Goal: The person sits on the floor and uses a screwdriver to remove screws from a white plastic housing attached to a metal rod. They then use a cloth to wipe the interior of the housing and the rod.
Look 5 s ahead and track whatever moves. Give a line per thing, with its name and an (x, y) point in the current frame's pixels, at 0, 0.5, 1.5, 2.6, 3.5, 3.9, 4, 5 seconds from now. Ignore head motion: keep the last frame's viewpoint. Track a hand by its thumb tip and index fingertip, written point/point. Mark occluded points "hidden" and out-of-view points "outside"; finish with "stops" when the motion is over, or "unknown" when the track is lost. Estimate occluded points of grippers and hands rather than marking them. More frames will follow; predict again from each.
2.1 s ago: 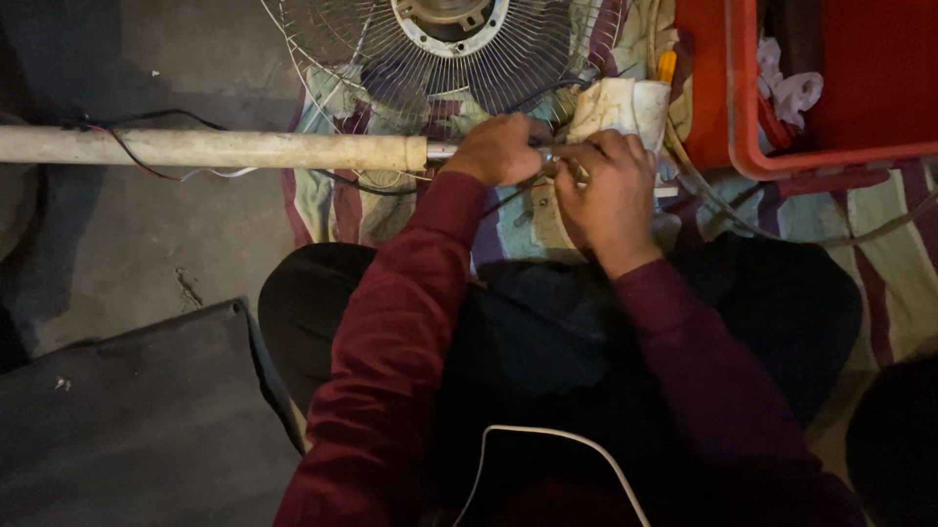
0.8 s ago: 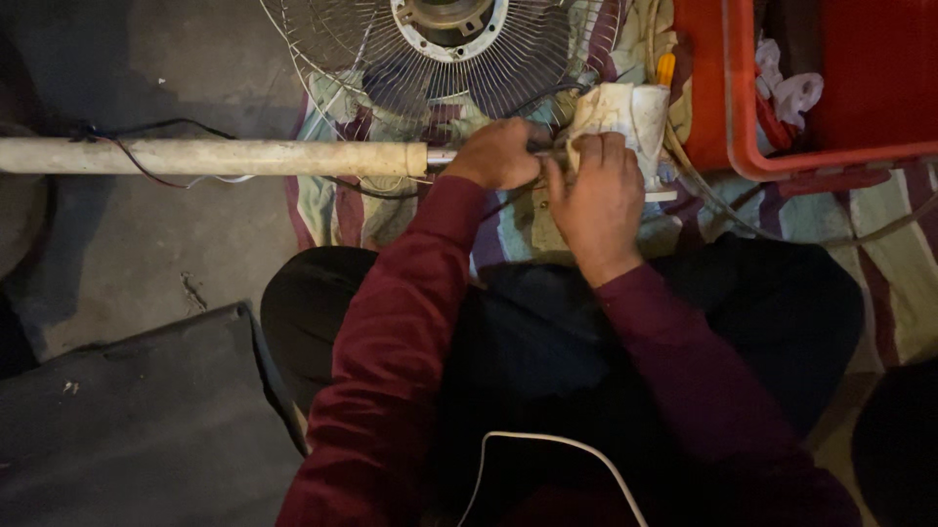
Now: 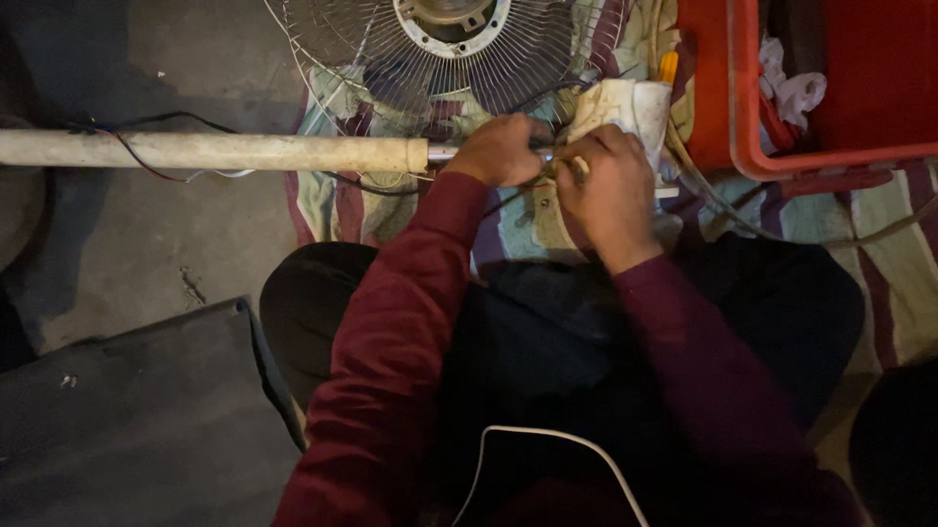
left hand: (540, 161)/(548, 140) (537, 160)/(543, 133) (542, 157)/(544, 135) (533, 171)/(547, 135) (530, 160)/(547, 124) (530, 167)/(524, 141) (530, 163)/(519, 135) (531, 174)/(543, 123)
right hand: (562, 166)/(564, 153) (552, 166)/(565, 144) (548, 166)/(558, 145) (547, 159)/(560, 149) (540, 155)/(559, 148) (567, 157)/(571, 136) (561, 157)/(564, 147) (559, 222)/(570, 217)

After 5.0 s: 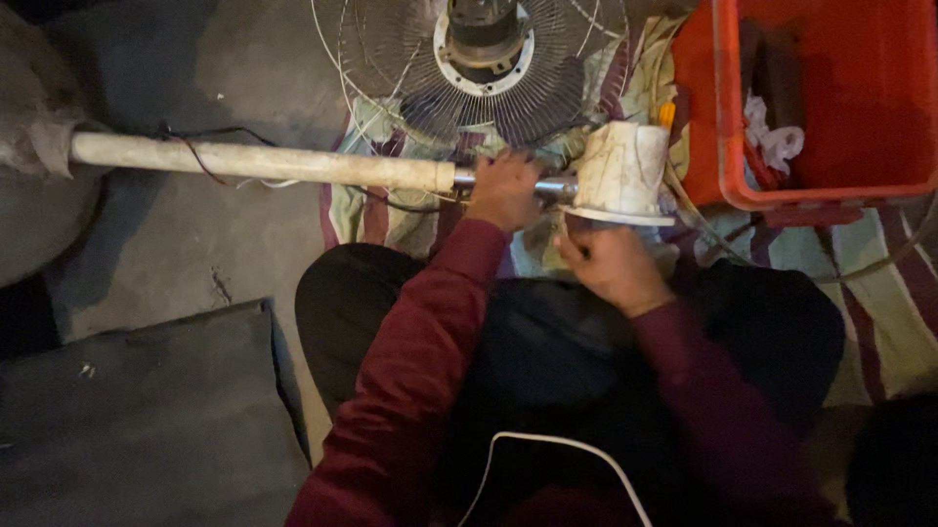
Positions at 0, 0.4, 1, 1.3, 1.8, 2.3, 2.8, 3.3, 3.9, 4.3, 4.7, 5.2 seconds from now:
white fan stand pole with plastic motor housing: (422, 176) (421, 172) (420, 145) (424, 129) (419, 136) (434, 160) (436, 162) (437, 156) (425, 172) (429, 175) (431, 185) (433, 194)
left hand: (538, 207)/(549, 164) (546, 206)/(543, 168) (562, 171)/(549, 142) (565, 150)/(550, 137) (568, 162)/(546, 160) (546, 192)/(555, 157) (555, 185)/(554, 162) (562, 193)/(565, 155) (571, 192)/(540, 193) (563, 191)/(544, 171) (565, 183)/(541, 175) (565, 191)/(547, 175)
right hand: (564, 244)/(573, 242) (594, 232)/(610, 228) (580, 242)/(584, 232) (577, 219)/(588, 207) (642, 191)/(630, 212) (628, 185)/(648, 170) (626, 191)/(646, 170) (636, 180)/(661, 159) (565, 224)/(548, 235) (579, 207)/(577, 203) (575, 198)/(560, 199) (584, 202)/(574, 197)

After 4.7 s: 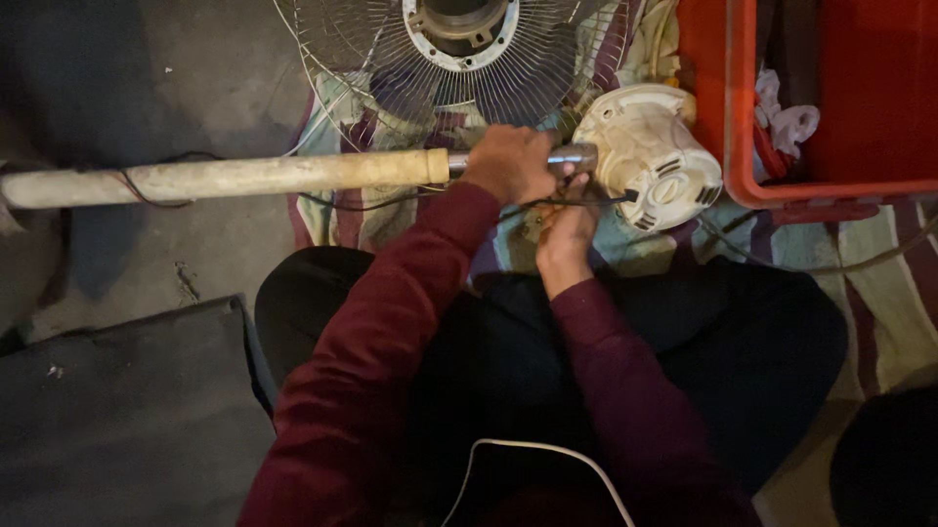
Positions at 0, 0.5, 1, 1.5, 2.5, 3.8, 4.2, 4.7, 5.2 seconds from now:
white fan stand pole with plastic motor housing: (415, 167) (418, 178) stops
right hand: (583, 173)/(565, 172) (592, 178)/(581, 169) (595, 185)/(578, 181) (593, 188)/(570, 186) (594, 178)/(575, 171) (595, 185)/(570, 190) stops

